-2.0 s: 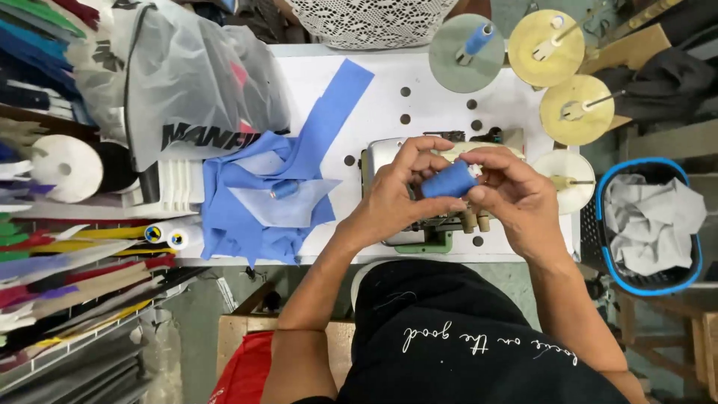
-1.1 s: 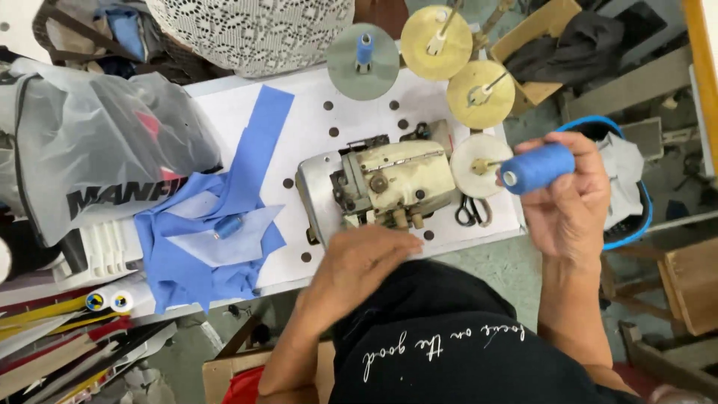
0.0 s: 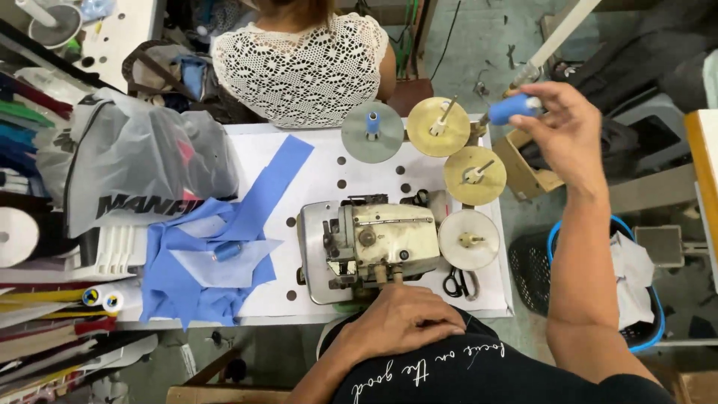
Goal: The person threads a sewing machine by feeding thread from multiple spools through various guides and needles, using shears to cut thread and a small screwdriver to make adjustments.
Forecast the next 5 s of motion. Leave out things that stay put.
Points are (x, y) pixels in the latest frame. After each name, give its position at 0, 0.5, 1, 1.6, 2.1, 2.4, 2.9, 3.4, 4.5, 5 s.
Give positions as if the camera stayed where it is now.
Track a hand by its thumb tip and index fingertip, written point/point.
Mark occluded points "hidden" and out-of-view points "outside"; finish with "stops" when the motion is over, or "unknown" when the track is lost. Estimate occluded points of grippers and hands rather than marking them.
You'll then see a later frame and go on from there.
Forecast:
blue thread spool: (514, 109) (466, 91) (456, 86) (457, 92) (443, 116) stops
left hand: (460, 333)/(465, 326) (456, 332)/(461, 325) (459, 323)/(463, 315) (450, 315)/(453, 308) (464, 294)/(466, 292) (480, 267)/(486, 274) (467, 254)/(470, 256) (479, 260)/(478, 260) (374, 134)/(382, 129) (442, 92)/(436, 67)
right hand: (511, 119)/(525, 91) (462, 99)/(460, 77) (448, 90)/(449, 71) (450, 99)/(451, 76) (557, 157)/(547, 149) (487, 294)/(486, 243) (510, 259)/(500, 256) (505, 266)/(506, 223) (612, 178)/(617, 183) outside/(717, 269)

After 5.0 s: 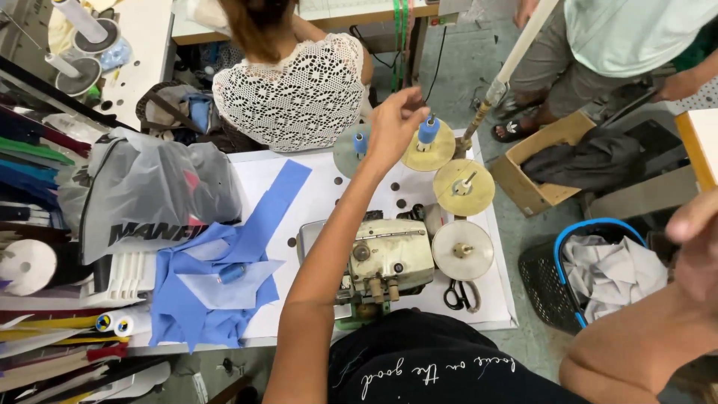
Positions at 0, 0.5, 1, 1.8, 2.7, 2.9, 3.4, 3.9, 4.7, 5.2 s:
left hand: (426, 110)/(420, 88) (408, 106)/(413, 107) (403, 163)/(402, 157) (384, 158)/(387, 154) (384, 163)/(382, 145) (368, 165)/(367, 147) (360, 164)/(357, 144) (339, 181)/(339, 158) (334, 196)/(332, 166) (319, 196)/(322, 168)
right hand: outside/(707, 264) (638, 94)/(629, 102) (440, 151)/(439, 147) (402, 153)/(401, 151) (400, 144)/(399, 144) (399, 144)/(398, 144) (488, 155)/(491, 140) (509, 243)/(497, 227) (369, 160)/(360, 165) (393, 114)/(387, 119)

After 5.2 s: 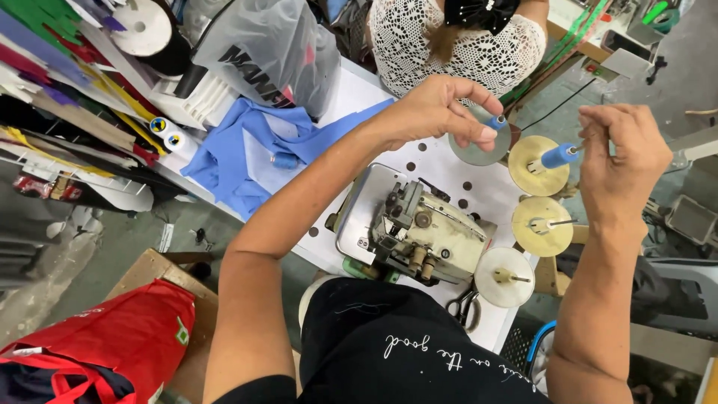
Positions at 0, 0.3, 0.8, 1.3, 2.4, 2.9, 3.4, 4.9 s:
thin thread strand: hidden hidden hidden (503, 160) (514, 158) (519, 157) (524, 156) (507, 172)
left hand: (491, 135)/(498, 115) (487, 135)/(495, 114) (497, 145)/(489, 124) (488, 157)/(493, 154) (503, 153)/(506, 152) (516, 138)/(514, 140) (518, 157)/(520, 154) (521, 182)/(523, 142)
right hand: (595, 111)/(584, 112) (591, 108)/(584, 109) (492, 155)/(500, 127) (516, 153)/(512, 154) (522, 160)/(525, 158) (539, 159)/(537, 160) (524, 157)/(531, 151) (518, 171)/(518, 177)

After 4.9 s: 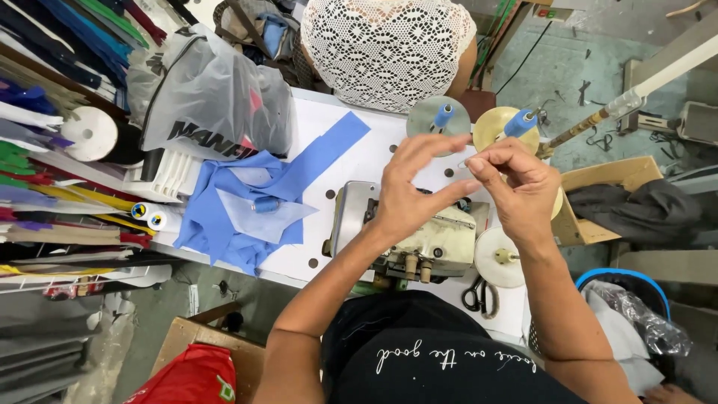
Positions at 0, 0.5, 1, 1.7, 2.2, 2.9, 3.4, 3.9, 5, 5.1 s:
left hand: (471, 177)/(459, 137) (450, 166)/(446, 146) (460, 174)/(454, 152) (420, 169)/(437, 144) (442, 173)/(444, 165) (441, 158)/(439, 159) (454, 168)/(455, 165) (455, 171)/(455, 158) (454, 170)/(452, 168) (458, 172)/(456, 169)

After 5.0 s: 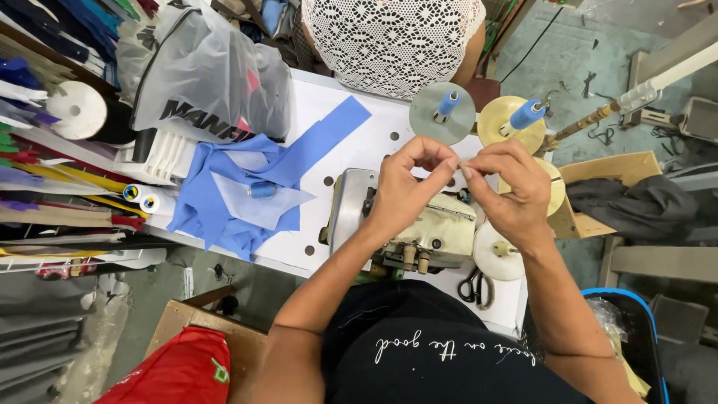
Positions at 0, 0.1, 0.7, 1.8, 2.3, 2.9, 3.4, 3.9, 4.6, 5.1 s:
black shears: (476, 285) (476, 285) (476, 285) (476, 285) (476, 285) (476, 285) (476, 285) (475, 286) (589, 347) (461, 282)
thin thread strand: (461, 164) (463, 165) (466, 161) (457, 166) (448, 157) hidden hidden hidden hidden (455, 190)
left hand: (457, 163)/(455, 160) (461, 165)/(459, 161) (457, 164)/(461, 157) (456, 173)/(451, 151) (425, 149)/(425, 150) (421, 146)/(422, 147) (440, 156)/(440, 155) (444, 165)/(445, 165) (457, 170)/(461, 173) (444, 183)/(444, 188)
right hand: (466, 164)/(467, 163) (467, 164)/(468, 165) (468, 161)/(472, 164) (469, 160)/(468, 163) (469, 159)/(468, 161) (466, 154)/(467, 145) (488, 304)/(485, 308) (471, 291)/(483, 290) (547, 371)/(541, 355) (449, 331)/(451, 307)

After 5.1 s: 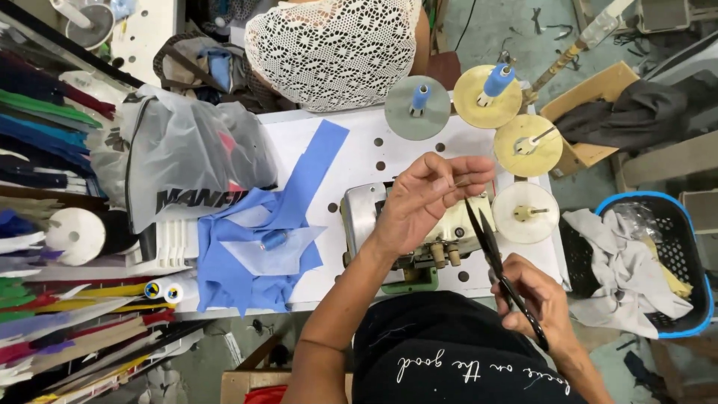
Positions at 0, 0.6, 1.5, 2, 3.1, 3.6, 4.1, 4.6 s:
black shears: (497, 267) (497, 252) (495, 238) (493, 248) (480, 226) (480, 231) (491, 232) (490, 227)
thin thread strand: (460, 185) (457, 188) (464, 197) (451, 193) (443, 194) (445, 194) (461, 193) (461, 189)
left hand: (447, 182)/(448, 187) (442, 197)/(446, 197) (458, 207)/(460, 206) (435, 195)/(442, 198) (429, 192)/(434, 196) (434, 191)/(439, 195) (447, 190)/(451, 193) (445, 191)/(448, 193)
right hand: (504, 319)/(495, 292) (508, 305)/(488, 272) (509, 293)/(492, 260) (510, 303)/(490, 270) (493, 277)/(481, 253) (483, 278)/(481, 257) (508, 289)/(489, 259) (502, 284)/(489, 258)

